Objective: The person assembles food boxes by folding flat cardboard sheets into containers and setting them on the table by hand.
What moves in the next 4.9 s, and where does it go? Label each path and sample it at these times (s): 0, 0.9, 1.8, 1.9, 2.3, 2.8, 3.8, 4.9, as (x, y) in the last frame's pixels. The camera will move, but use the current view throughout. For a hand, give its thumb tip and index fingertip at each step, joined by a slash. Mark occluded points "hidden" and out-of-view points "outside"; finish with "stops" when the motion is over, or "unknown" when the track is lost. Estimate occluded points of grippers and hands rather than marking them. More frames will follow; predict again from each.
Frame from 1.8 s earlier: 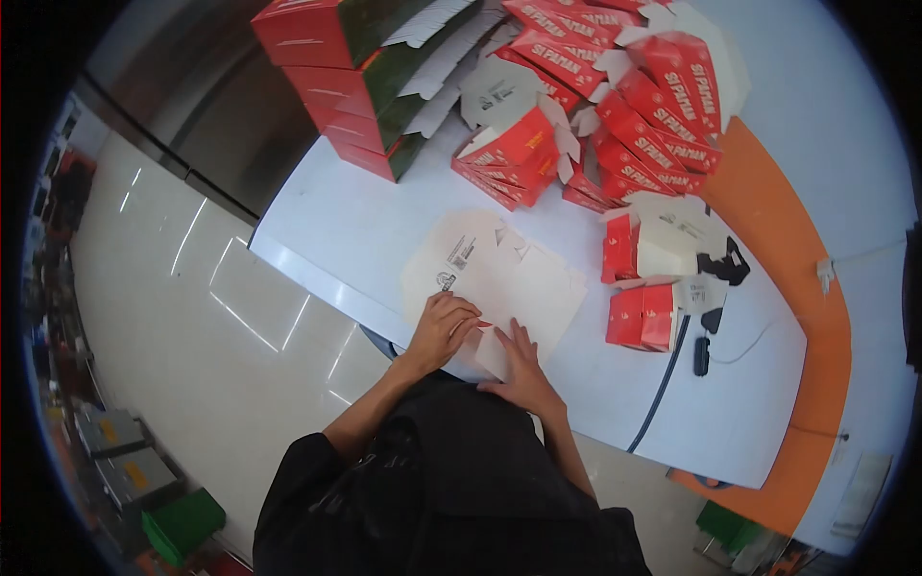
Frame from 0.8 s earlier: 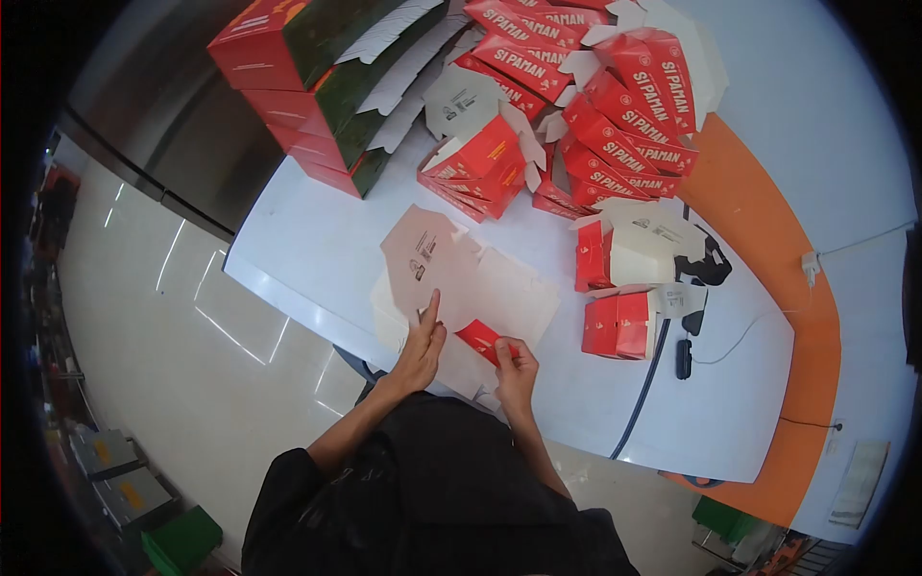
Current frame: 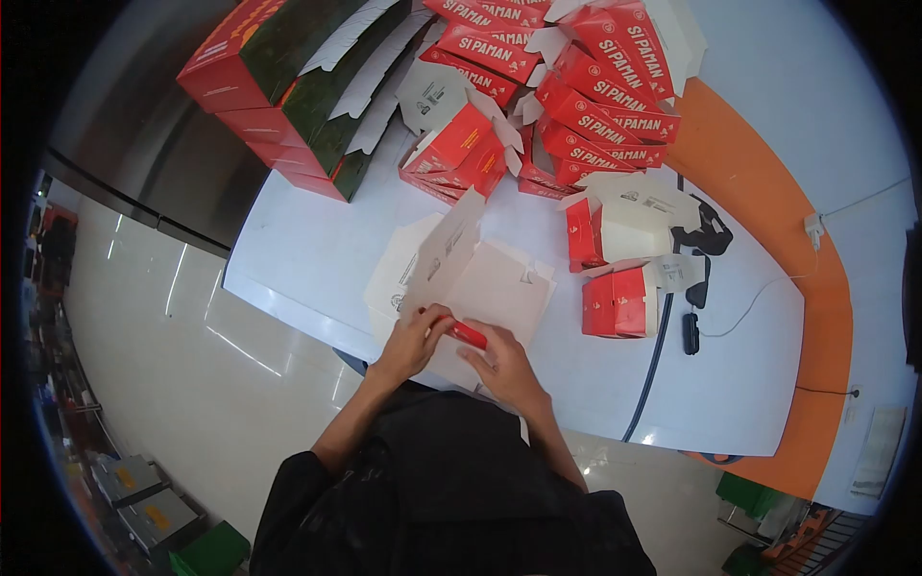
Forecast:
red and white cardboard food box: (475, 284) (487, 295) (500, 306) (491, 333) (512, 310) (497, 298) (466, 299) (483, 274)
left hand: (448, 320)/(450, 315) (472, 337)/(474, 341) (485, 361)/(473, 306) (472, 358)/(463, 310) (446, 340)/(442, 336) (434, 325)/(436, 294) (433, 307)/(434, 306) (483, 353)/(487, 338)
right hand: (464, 348)/(466, 332) (488, 340)/(497, 336) (505, 370)/(503, 320) (498, 392)/(497, 327) (454, 391)/(453, 329) (489, 356)/(479, 344) (530, 366)/(548, 346) (451, 382)/(496, 310)

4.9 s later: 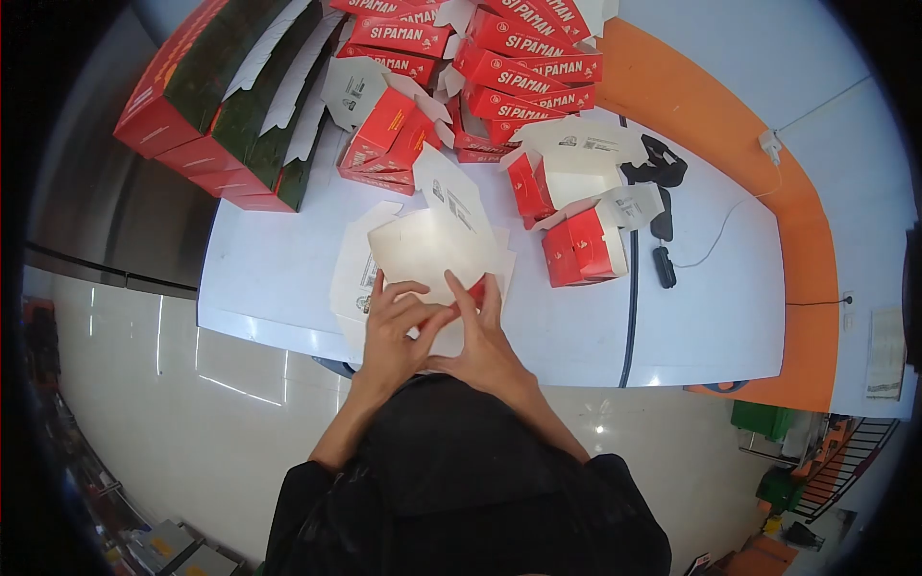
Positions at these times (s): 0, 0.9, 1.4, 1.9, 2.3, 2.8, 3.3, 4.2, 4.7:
red and white cardboard food box: (435, 248) (590, 172) stops
red and white cardboard food box: (354, 276) (354, 276) (425, 270) (378, 270) (390, 281) (385, 269) (405, 283) (393, 279) (385, 283)
left hand: (445, 321)/(446, 306) (405, 358)/(417, 333) (406, 314)/(408, 309) (373, 315)/(365, 289) (413, 312)/(409, 284) (397, 293)/(381, 268) (423, 304)/(423, 288) (420, 306)/(415, 301) (417, 300)/(418, 298)
right hand: (422, 358)/(448, 276) (612, 224)/(646, 182) (460, 339)/(466, 307) (461, 315)/(461, 314) (459, 297)/(455, 299) (462, 296)/(459, 294) (446, 300)/(444, 299) (432, 320)/(442, 274) (448, 314)/(450, 302)

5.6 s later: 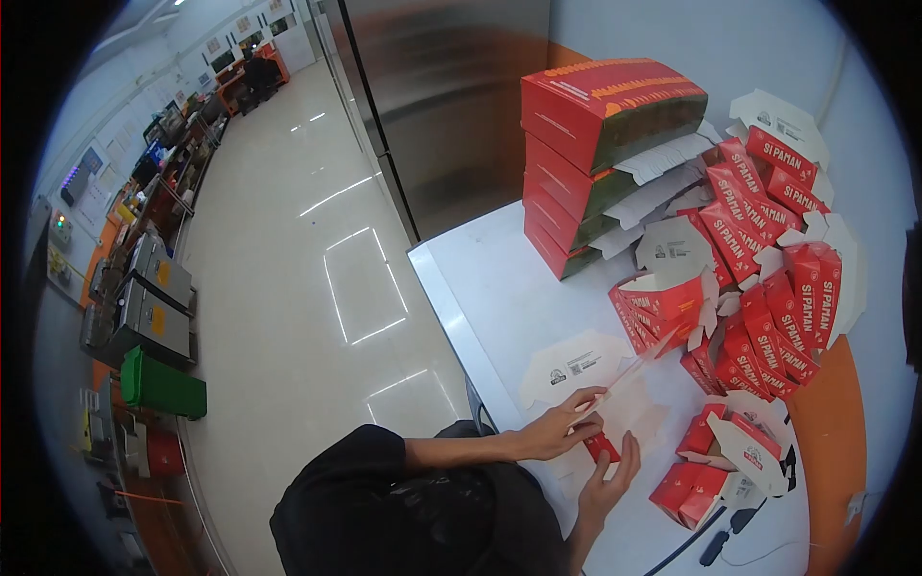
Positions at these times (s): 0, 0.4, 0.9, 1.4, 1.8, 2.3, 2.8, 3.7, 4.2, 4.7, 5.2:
red and white cardboard food box: (622, 406) (635, 405) (629, 455) (615, 420) (625, 443) (626, 439) (614, 420) (622, 453) (668, 473) (716, 513) (712, 495)
left hand: (597, 428)/(606, 395) (598, 441)/(620, 410) (584, 458)/(605, 417) (557, 442)/(560, 436) (590, 456)/(612, 447) (591, 451)/(600, 446) (594, 415)/(586, 420) (596, 461)/(591, 460) (604, 487)/(644, 443) (576, 441)/(607, 403) (539, 444)/(574, 398)
right hand: (605, 450)/(614, 436) (590, 455)/(593, 445) (633, 484)/(666, 453) (574, 472)/(577, 448) (596, 463)/(594, 454) (595, 461)/(596, 455) (646, 494)/(661, 484) (596, 476)/(622, 454) (617, 523)/(683, 508) (700, 541)/(730, 531) (686, 533)/(717, 515)

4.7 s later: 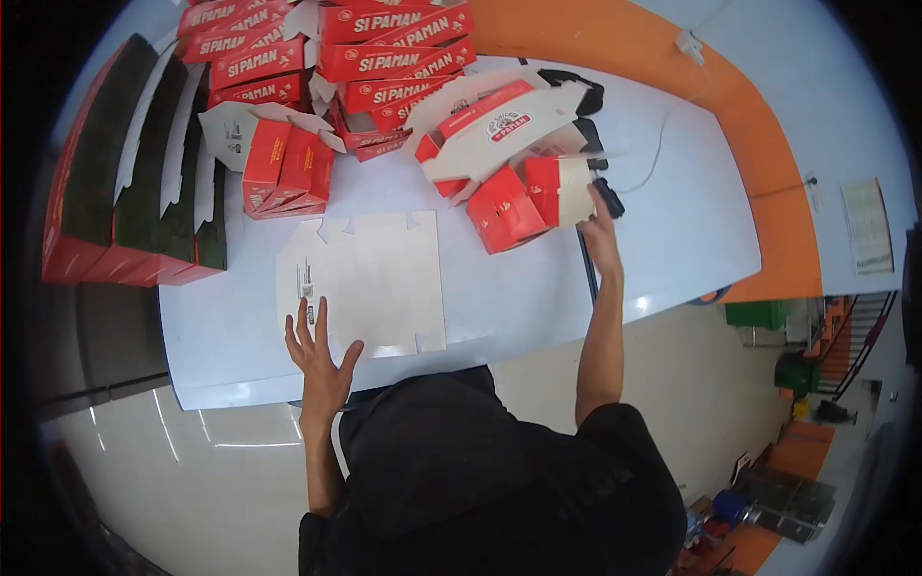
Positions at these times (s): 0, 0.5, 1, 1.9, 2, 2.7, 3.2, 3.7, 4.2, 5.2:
red and white cardboard food box: (559, 190) (529, 191) stops
red and white cardboard food box: (367, 285) (367, 285) (361, 284) (352, 289) (350, 289) (343, 300) (337, 308) (336, 329) (333, 327) (386, 312)
left hand: (358, 346)/(324, 300) (364, 368)/(325, 316) (383, 350)/(382, 323) (378, 342)/(377, 333) (367, 327)/(368, 323) (360, 324)/(362, 327) (369, 321)/(374, 324) (378, 331)/(382, 324) (372, 347)/(375, 336) (350, 341)/(335, 295)
right hand: (581, 221)/(593, 182) (557, 238)/(557, 197) (439, 340)/(427, 298) (438, 353)/(428, 308) (435, 347)/(427, 305) (393, 321)/(396, 309) (409, 295)/(407, 287) (397, 303)/(394, 298) (389, 327)/(387, 323) (403, 348)/(395, 322)

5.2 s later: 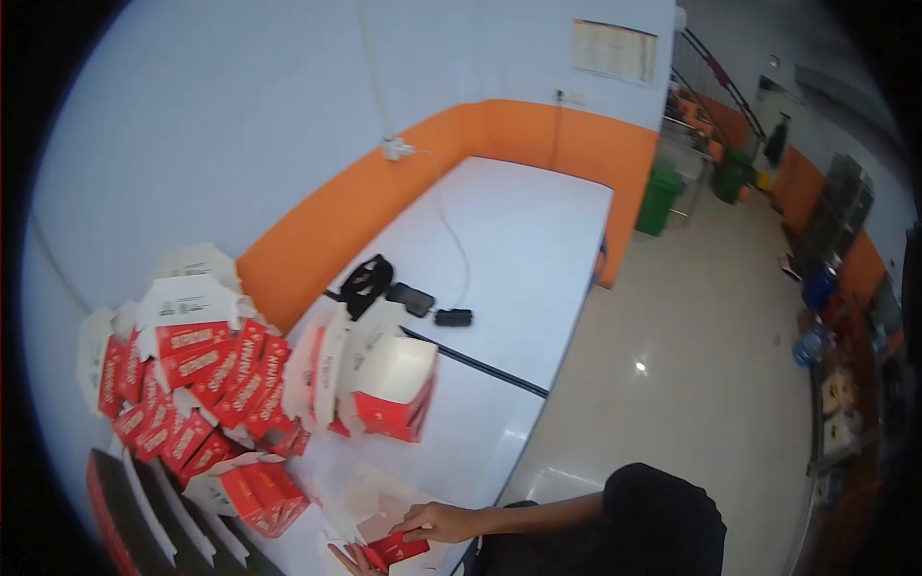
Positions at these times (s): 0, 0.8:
red and white cardboard food box: (386, 530) (471, 536)
left hand: (367, 561)/(337, 543) (492, 572)/(480, 564)
right hand: (408, 541)/(390, 531) outside

